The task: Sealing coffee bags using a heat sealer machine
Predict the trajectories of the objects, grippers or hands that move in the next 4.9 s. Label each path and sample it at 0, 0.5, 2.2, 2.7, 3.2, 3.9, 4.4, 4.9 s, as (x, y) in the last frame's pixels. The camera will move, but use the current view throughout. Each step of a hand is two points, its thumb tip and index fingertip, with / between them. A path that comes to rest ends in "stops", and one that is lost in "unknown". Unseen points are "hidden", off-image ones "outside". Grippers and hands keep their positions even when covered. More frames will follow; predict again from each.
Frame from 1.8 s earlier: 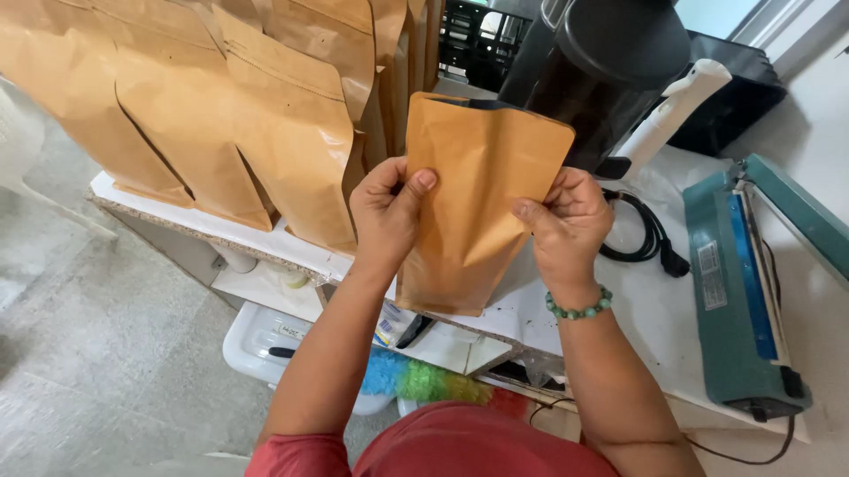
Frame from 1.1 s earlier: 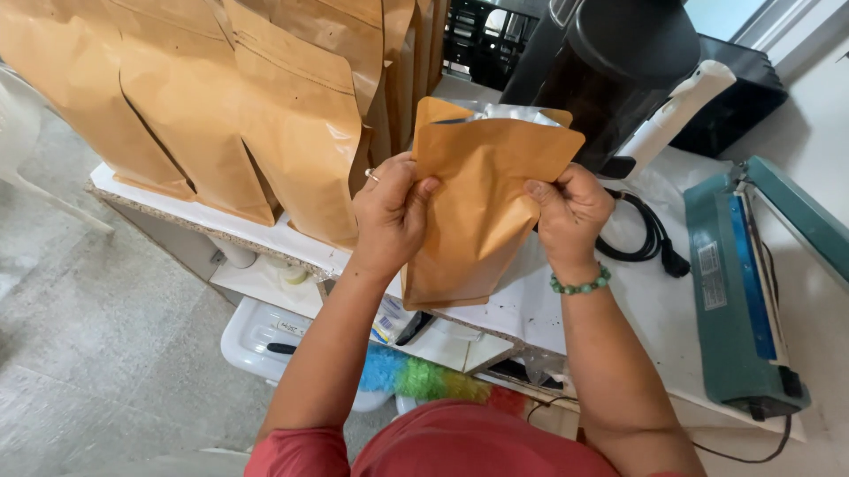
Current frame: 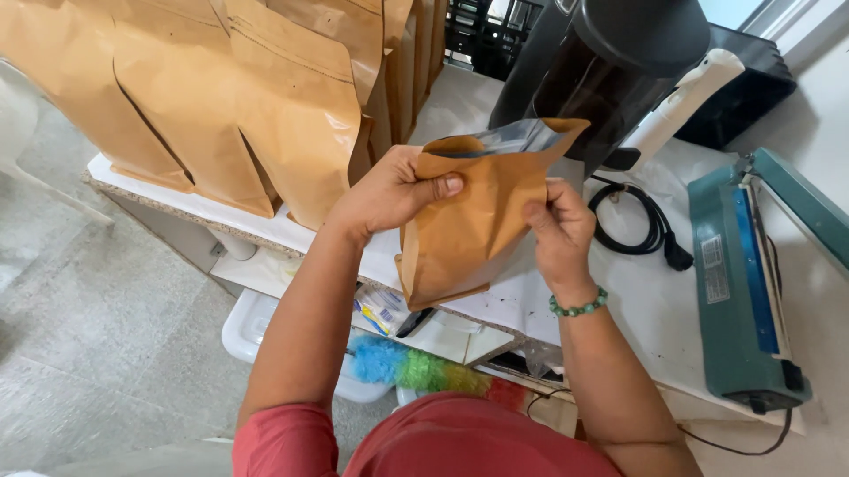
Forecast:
kraft paper coffee bag: (475, 216) (476, 225) (475, 265) (496, 221) (490, 221) (491, 228) (505, 175) (507, 218)
left hand: (468, 190)/(478, 184) (482, 185)/(489, 183) (485, 203)/(453, 147) (476, 193)/(466, 163) (491, 169)/(501, 143) (491, 172)/(501, 154) (550, 258)/(526, 158) (490, 183)/(463, 113)
right hand: (530, 203)/(531, 207) (512, 195)/(542, 154) unknown

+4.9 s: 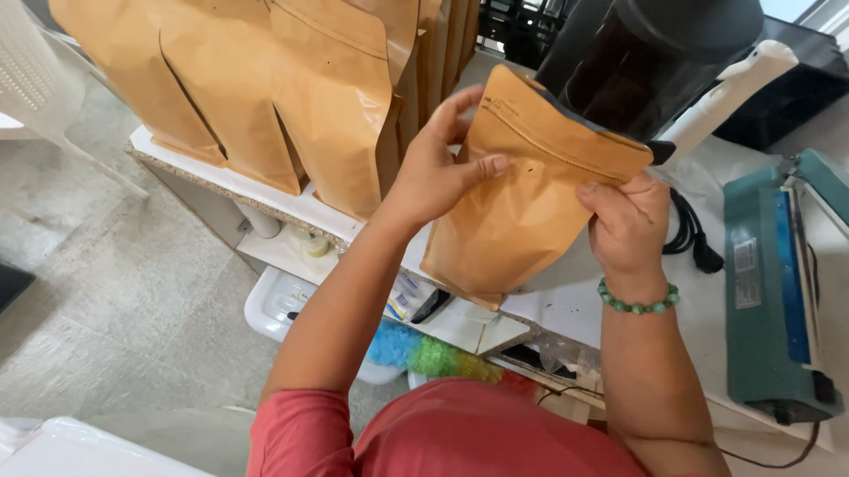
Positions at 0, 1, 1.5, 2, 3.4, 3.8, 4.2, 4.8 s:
kraft paper coffee bag: (524, 199) (533, 209) (521, 231) (534, 247) (689, 295) (715, 325) (688, 303) (677, 276)
left hand: (509, 162)/(486, 91) (540, 157)/(533, 145) (525, 196)/(527, 187) (519, 217)/(513, 209) (756, 227)/(707, 226) (801, 262)/(777, 259) (775, 270)/(772, 278) (764, 249)/(754, 256)
right hand: (581, 182)/(576, 152) (569, 147)/(576, 155) (544, 206)/(554, 213) (612, 256)/(591, 209) (726, 337)/(767, 316) (796, 363)/(777, 352) (758, 355)/(759, 388) (755, 320)/(740, 318)

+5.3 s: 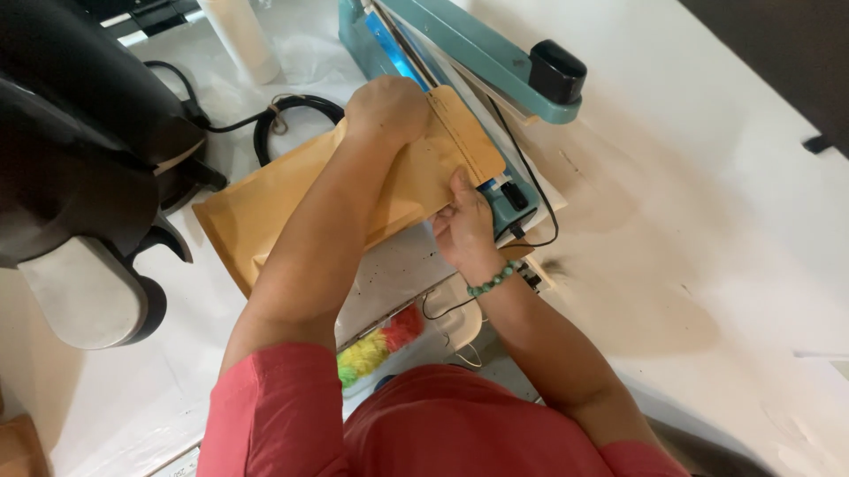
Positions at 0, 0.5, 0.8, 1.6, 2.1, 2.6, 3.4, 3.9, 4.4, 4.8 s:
teal heat sealer lever arm: (480, 50) (480, 50) (484, 47) (468, 82) (465, 85) (464, 90) (459, 89) (458, 84) (455, 80) (455, 77)
right hand: (461, 170)/(440, 166) (478, 236)/(477, 230) (520, 56)/(535, 84) (484, 117)/(532, 148) (483, 124)/(530, 153) (486, 141)/(503, 150) (474, 148)/(495, 95) (471, 151)/(497, 95) (469, 152)/(498, 96) (464, 142)/(501, 94)

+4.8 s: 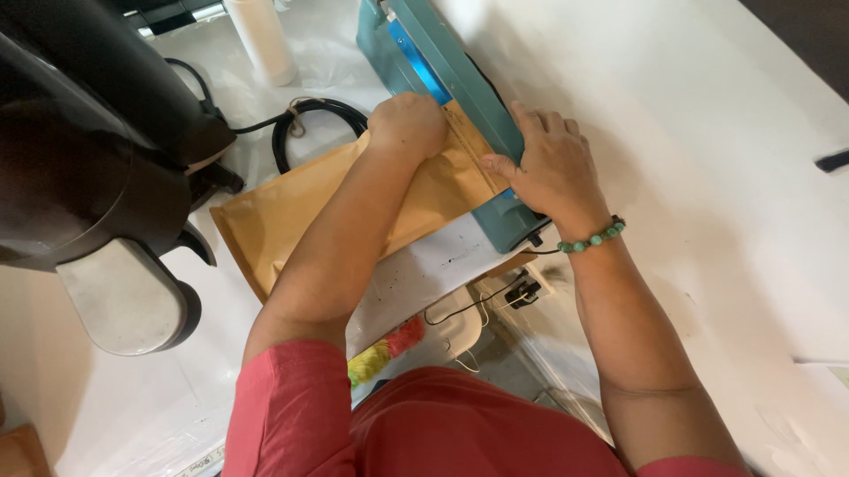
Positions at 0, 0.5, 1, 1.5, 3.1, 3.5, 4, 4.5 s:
kraft paper coffee bag: (374, 192) (374, 191) (369, 200) (390, 233) (380, 254) (405, 240) (407, 237) (450, 221)
teal heat sealer lever arm: (475, 86) (475, 84) (475, 84) (536, 97) stops
left hand: (425, 127)/(419, 128) (426, 127)/(419, 129) (411, 136)/(419, 139) (435, 138)/(436, 150) (353, 219)/(280, 140) (310, 185)/(314, 205) (303, 143)/(302, 175) (501, 108)/(479, 123)
right hand: (482, 149)/(517, 104) (483, 157)/(516, 107) (521, 124)/(531, 93) (523, 252)/(518, 205) (447, 244)/(432, 196) (470, 194)/(473, 166) (479, 210)/(486, 220) (548, 257)/(529, 258)

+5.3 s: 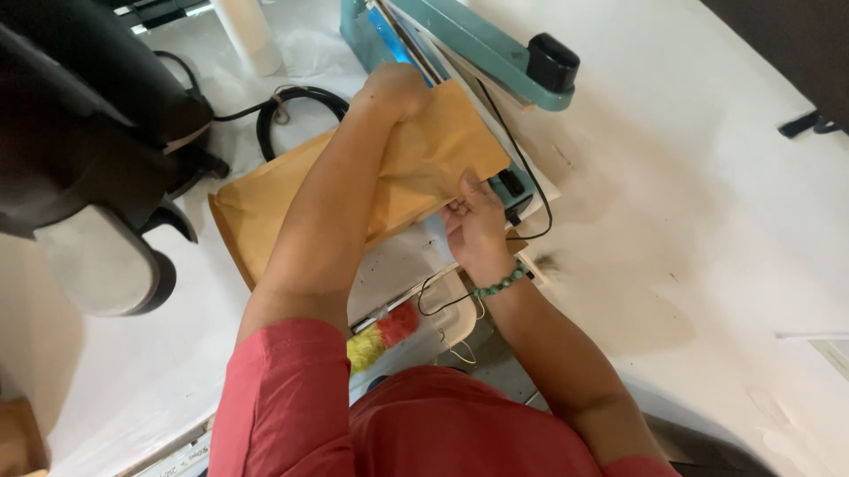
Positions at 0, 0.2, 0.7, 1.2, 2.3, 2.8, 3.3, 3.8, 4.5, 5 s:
kraft paper coffee bag: (371, 183) (366, 179) (360, 177) (361, 175) (362, 178) (363, 175) (361, 175) (360, 173) (364, 187) (384, 213)
teal heat sealer lever arm: (478, 42) (478, 42) (458, 33) (452, 60) (448, 71) (449, 72) (449, 71) (447, 67) (466, 48) (468, 47)
left hand: (406, 96)/(406, 107) (398, 95)/(400, 110) (394, 96)/(394, 107) (397, 95)/(398, 105) (401, 97)/(403, 108) (404, 97)/(402, 107) (397, 101)/(400, 107) (404, 98)/(402, 110) (397, 103)/(395, 114) (366, 113)/(392, 112)
right hand: (465, 174)/(460, 171) (446, 194)/(441, 177) (494, 54)/(515, 62) (473, 105)/(520, 130) (473, 122)/(512, 146) (479, 117)/(516, 142) (481, 115)/(517, 142) (479, 117)/(513, 143) (556, 69)/(555, 50) (497, 198)/(491, 205)

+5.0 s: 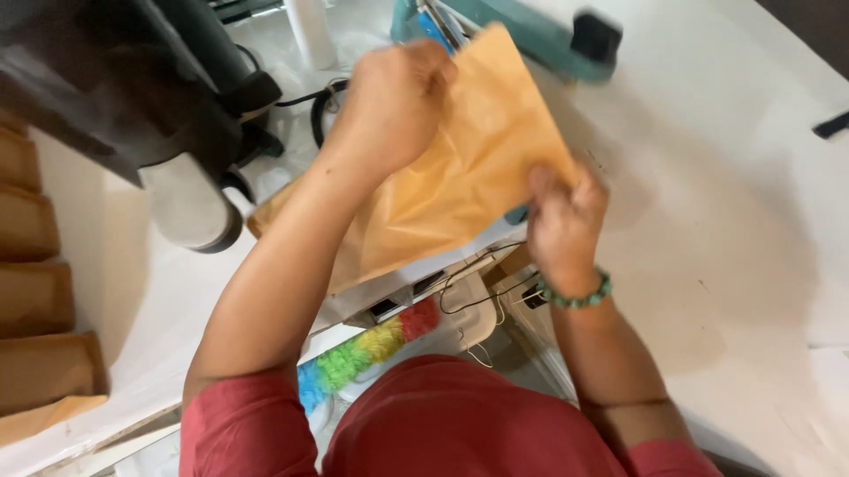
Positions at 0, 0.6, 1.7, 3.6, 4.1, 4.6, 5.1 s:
kraft paper coffee bag: (431, 179) (323, 249) (290, 254) (54, 193) (73, 145) (69, 154) (57, 124)
left hand: (423, 89)/(446, 90) (246, 143)/(261, 165) (288, 268)/(185, 205) (157, 320)/(77, 311) (209, 238)/(74, 245) (179, 214)/(45, 251) (163, 170)/(41, 210)
right hand: (535, 167)/(528, 178) (387, 177)/(384, 156) (309, 137)/(321, 148) unknown

